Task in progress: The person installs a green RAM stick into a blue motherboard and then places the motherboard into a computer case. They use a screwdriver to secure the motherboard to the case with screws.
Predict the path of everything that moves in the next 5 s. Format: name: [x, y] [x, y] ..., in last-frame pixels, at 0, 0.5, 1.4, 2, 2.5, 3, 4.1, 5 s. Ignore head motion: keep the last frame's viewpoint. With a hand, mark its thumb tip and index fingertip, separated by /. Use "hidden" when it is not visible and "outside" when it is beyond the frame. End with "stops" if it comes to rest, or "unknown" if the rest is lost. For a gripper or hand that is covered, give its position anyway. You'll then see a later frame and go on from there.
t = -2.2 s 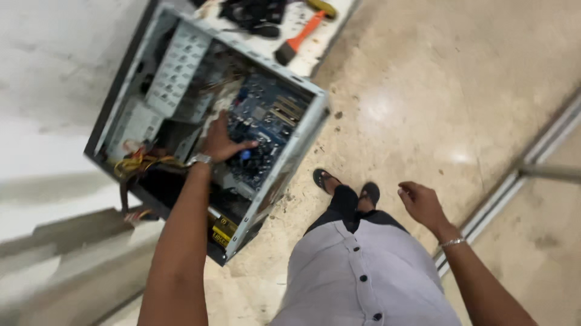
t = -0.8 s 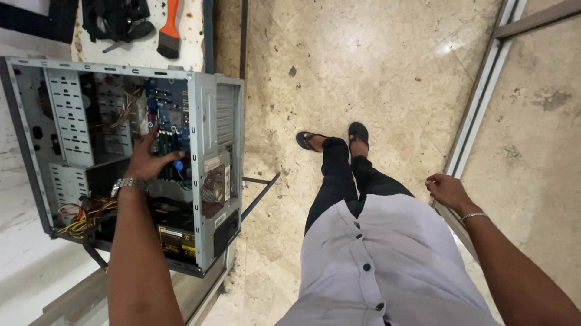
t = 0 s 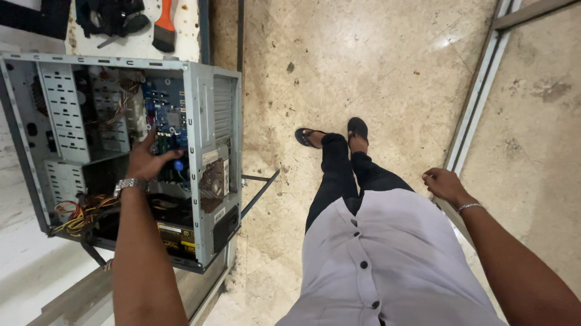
blue motherboard: [167, 134] [165, 130] [172, 132] [172, 136] [185, 144] [177, 147] [183, 141] [166, 140]
left hand: [184, 154]/[157, 128] [180, 151]/[152, 127] [165, 145]/[132, 144] [154, 154]/[170, 154] [165, 169]/[182, 175] [156, 170]/[169, 180] [164, 157]/[177, 162] [153, 170]/[162, 179]
right hand: [421, 177]/[423, 176] [422, 185]/[423, 184] [396, 127]/[396, 124] [165, 101]/[175, 98] [182, 110]/[184, 105] [175, 109]/[178, 107] [182, 106]/[190, 101] [185, 114]/[180, 88]

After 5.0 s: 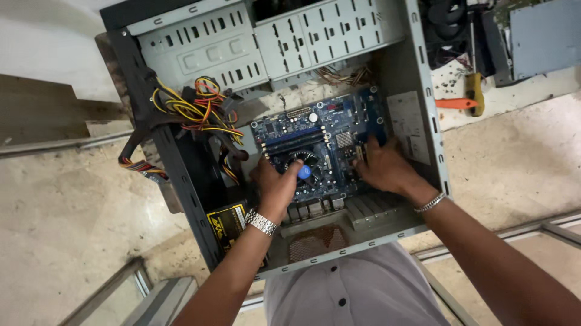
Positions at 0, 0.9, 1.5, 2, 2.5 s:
left hand: [296, 165]/[276, 162] [302, 168]/[271, 157] [303, 171]/[269, 160] [305, 172]/[268, 164] [315, 184]/[271, 163]
right hand: [357, 161]/[372, 136] [361, 164]/[375, 137] [349, 171]/[365, 133] [347, 173]/[365, 136] [330, 171]/[323, 144]

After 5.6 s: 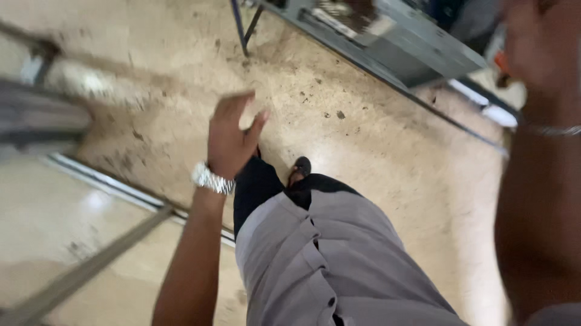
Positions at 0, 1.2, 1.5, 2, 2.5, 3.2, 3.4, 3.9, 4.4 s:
blue motherboard: hidden outside [387, 3] [373, 11] outside outside outside outside outside
left hand: [268, 117]/[256, 96] outside outside outside outside outside outside outside outside

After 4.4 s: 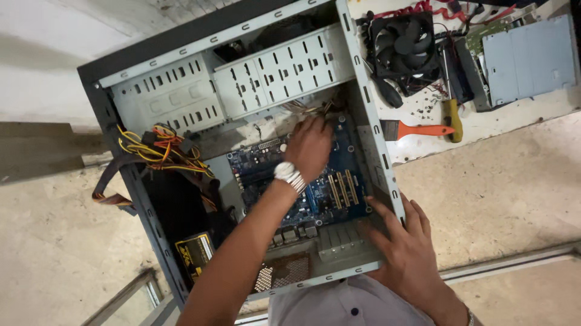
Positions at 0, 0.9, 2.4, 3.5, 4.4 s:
left hand: [321, 144]/[330, 127] [323, 120]/[325, 125] [321, 134]/[327, 134] [289, 132]/[297, 105] [295, 112]/[283, 116]
right hand: [344, 274]/[360, 227] [356, 278]/[361, 226] [354, 269]/[361, 225] [350, 276]/[362, 227] [358, 268]/[362, 227]

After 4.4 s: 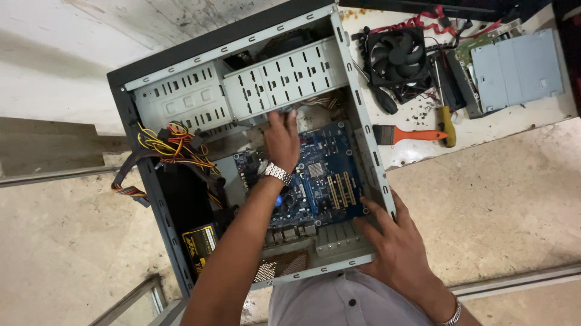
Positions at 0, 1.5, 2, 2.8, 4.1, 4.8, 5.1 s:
left hand: [296, 114]/[285, 118] [298, 111]/[296, 115] [309, 120]/[308, 113] [301, 123]/[303, 117] [268, 192]/[253, 162] [261, 184]/[252, 155] [264, 182]/[253, 153]
right hand: [352, 260]/[355, 219] [357, 262]/[355, 222] [323, 243]/[320, 212] [316, 174]/[317, 164] [316, 165]/[304, 141] [320, 144]/[320, 137] [323, 143]/[318, 132]

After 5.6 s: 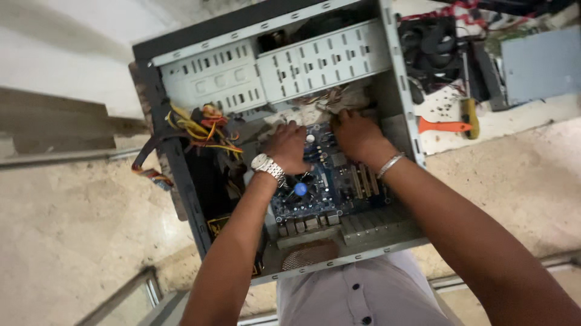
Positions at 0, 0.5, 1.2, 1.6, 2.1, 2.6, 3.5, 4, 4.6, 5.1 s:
yellow-handled screwdriver: [470, 103] [470, 103] [477, 100] [501, 123] [433, 107] [522, 177] [533, 251] [518, 300] [435, 321] [435, 314]
small screw: hidden hidden hidden hidden hidden hidden [408, 250] [381, 271] [319, 293] [323, 281]
left hand: [311, 167]/[304, 134] [318, 176]/[304, 135] [333, 220]/[320, 192] [337, 214]/[322, 190] [333, 214]/[318, 191] [465, 246]/[467, 233] [399, 255]/[399, 250] [379, 275]/[377, 268] [314, 295]/[315, 288] [315, 286]/[316, 279]
right hand: [342, 133]/[343, 131] [457, 152]/[452, 141] [478, 111]/[476, 114] [475, 123]/[481, 135] [432, 112]/[443, 117] [471, 214]/[495, 205] [552, 259]/outside outside outside/[551, 318] outside/[548, 316]

